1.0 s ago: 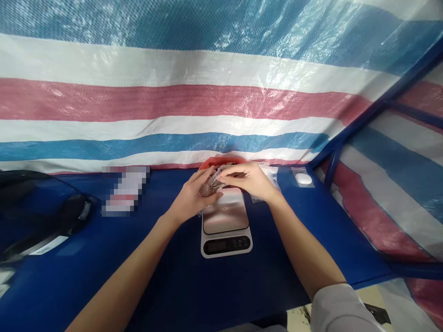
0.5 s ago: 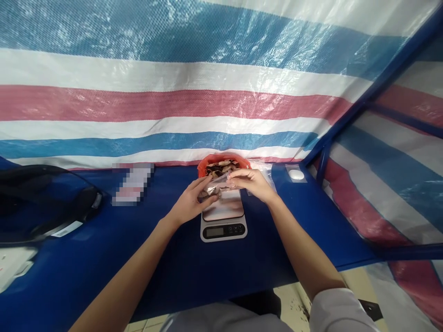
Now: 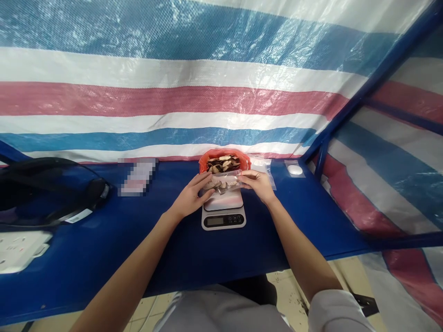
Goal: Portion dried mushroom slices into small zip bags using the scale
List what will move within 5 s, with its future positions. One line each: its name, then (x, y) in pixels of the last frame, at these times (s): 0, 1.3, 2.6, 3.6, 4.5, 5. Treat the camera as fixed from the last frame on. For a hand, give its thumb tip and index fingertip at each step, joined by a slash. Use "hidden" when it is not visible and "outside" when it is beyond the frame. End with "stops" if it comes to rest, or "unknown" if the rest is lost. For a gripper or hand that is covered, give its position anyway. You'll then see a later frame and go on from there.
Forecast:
left hand: (214, 192)/(214, 175) (197, 197)/(197, 184) (200, 187)/(199, 176) (224, 171)/(226, 164) (218, 163)/(215, 166) (220, 166)/(220, 170)
right hand: (238, 178)/(239, 175) (253, 194)/(249, 184) (253, 185)/(249, 178) (234, 176)/(231, 173) (236, 164)/(233, 166) (235, 168)/(233, 171)

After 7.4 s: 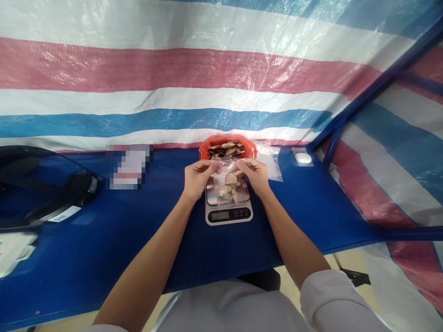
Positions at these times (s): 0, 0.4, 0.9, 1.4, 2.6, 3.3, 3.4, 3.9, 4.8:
clear zip bag filled with mushroom slices: (228, 183) (229, 185) (228, 185) (229, 188) (227, 190) (225, 192) (226, 191) stops
left hand: (219, 164)/(218, 167) (220, 164)/(219, 166) (224, 167)/(223, 166) (225, 168)/(224, 169) (226, 170)/(223, 170) (227, 171)/(225, 170) (228, 171)/(224, 170) (221, 167)/(219, 168) (223, 167)/(223, 169)
right hand: (236, 163)/(236, 164) (237, 163)/(237, 165) (234, 165)/(235, 168) (231, 167)/(233, 169) (233, 170)/(230, 172) (230, 172)/(227, 174) (230, 171)/(228, 174) (235, 166)/(233, 169) (232, 167)/(230, 171)

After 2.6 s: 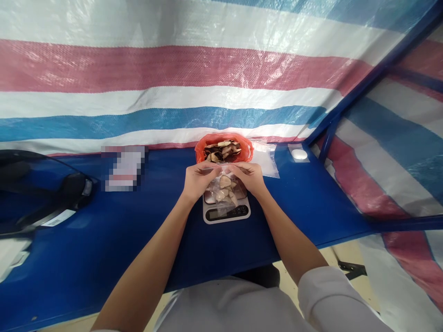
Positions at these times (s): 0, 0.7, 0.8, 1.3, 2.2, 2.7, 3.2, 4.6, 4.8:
clear zip bag filled with mushroom slices: (224, 189) (222, 191) (223, 190) (224, 187) (226, 189) (228, 188) (218, 181) (180, 161) (179, 161)
left hand: (222, 169)/(220, 169) (224, 170)/(221, 169) (224, 170)/(220, 169) (217, 166)/(215, 168) (219, 166)/(219, 168) (219, 165)/(218, 165) (202, 157)/(205, 158) (177, 171)/(181, 164) (177, 171)/(180, 163)
right hand: (229, 168)/(226, 171) (226, 171)/(223, 173) (227, 170)/(225, 173) (231, 165)/(230, 168) (228, 165)/(227, 170) (231, 161)/(229, 164) (224, 160)/(223, 157) (184, 173)/(178, 167) (185, 169)/(179, 166)

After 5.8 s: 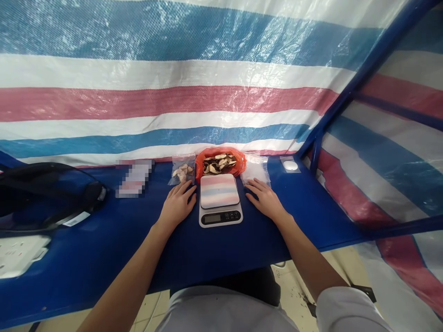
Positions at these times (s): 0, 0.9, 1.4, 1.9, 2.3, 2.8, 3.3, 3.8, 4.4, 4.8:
small clear zip bag: hidden hidden hidden (254, 168) (253, 169) (251, 173) (244, 177) (222, 179) (211, 180) (203, 184)
left hand: (195, 193)/(196, 186) (197, 195)/(199, 185) (197, 192)/(199, 184) (198, 192)/(200, 183) (198, 191)/(200, 184) (195, 189)/(198, 182) (209, 169)/(213, 171) (215, 175)/(214, 171) (207, 167)/(207, 164) (205, 160)/(204, 157)
right hand: (248, 193)/(243, 185) (247, 194)/(242, 187) (249, 187)/(244, 181) (246, 183)/(243, 176) (249, 179)/(245, 179) (255, 174)/(252, 175) (247, 165)/(245, 167) (237, 160)/(235, 162) (213, 157)/(211, 152) (214, 163)/(215, 166)

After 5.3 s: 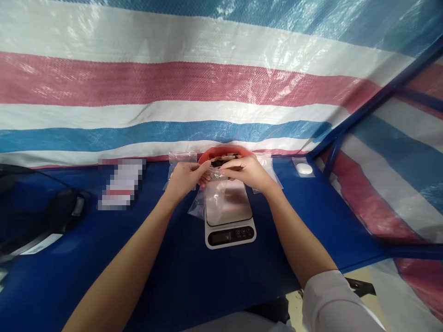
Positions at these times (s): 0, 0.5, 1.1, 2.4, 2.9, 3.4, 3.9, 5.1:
small clear zip bag: (208, 196) (206, 199) (208, 195) (212, 192) (215, 184) (203, 167) stops
left hand: (213, 162)/(211, 177) (216, 169)/(213, 176) (219, 170)/(214, 180) (227, 182)/(218, 153) (230, 183)/(222, 157) (215, 168)/(209, 156) (216, 170)/(210, 157) (216, 172)/(211, 157)

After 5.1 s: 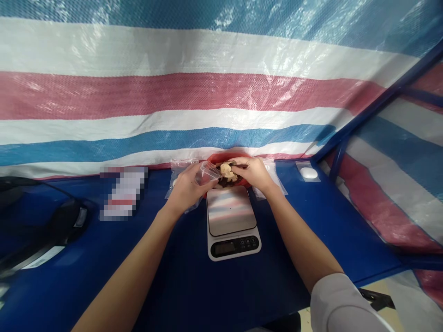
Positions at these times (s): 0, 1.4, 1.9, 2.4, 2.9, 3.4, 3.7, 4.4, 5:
small clear zip bag: (206, 178) (210, 188) (211, 188) (212, 188) (210, 193) stops
handful of dried mushroom slices: (228, 172) (219, 178) (221, 178) (223, 178) (219, 180) stops
left hand: (218, 179)/(212, 164) (227, 187)/(225, 171) (227, 188)/(223, 166) (226, 191)/(224, 165) (231, 190)/(224, 166) (230, 189)/(223, 164) stops
right hand: (231, 167)/(225, 164) (223, 180)/(213, 172) (225, 179)/(218, 171) (226, 177)/(219, 168) (222, 181)/(216, 176) (220, 182)/(213, 180) unknown

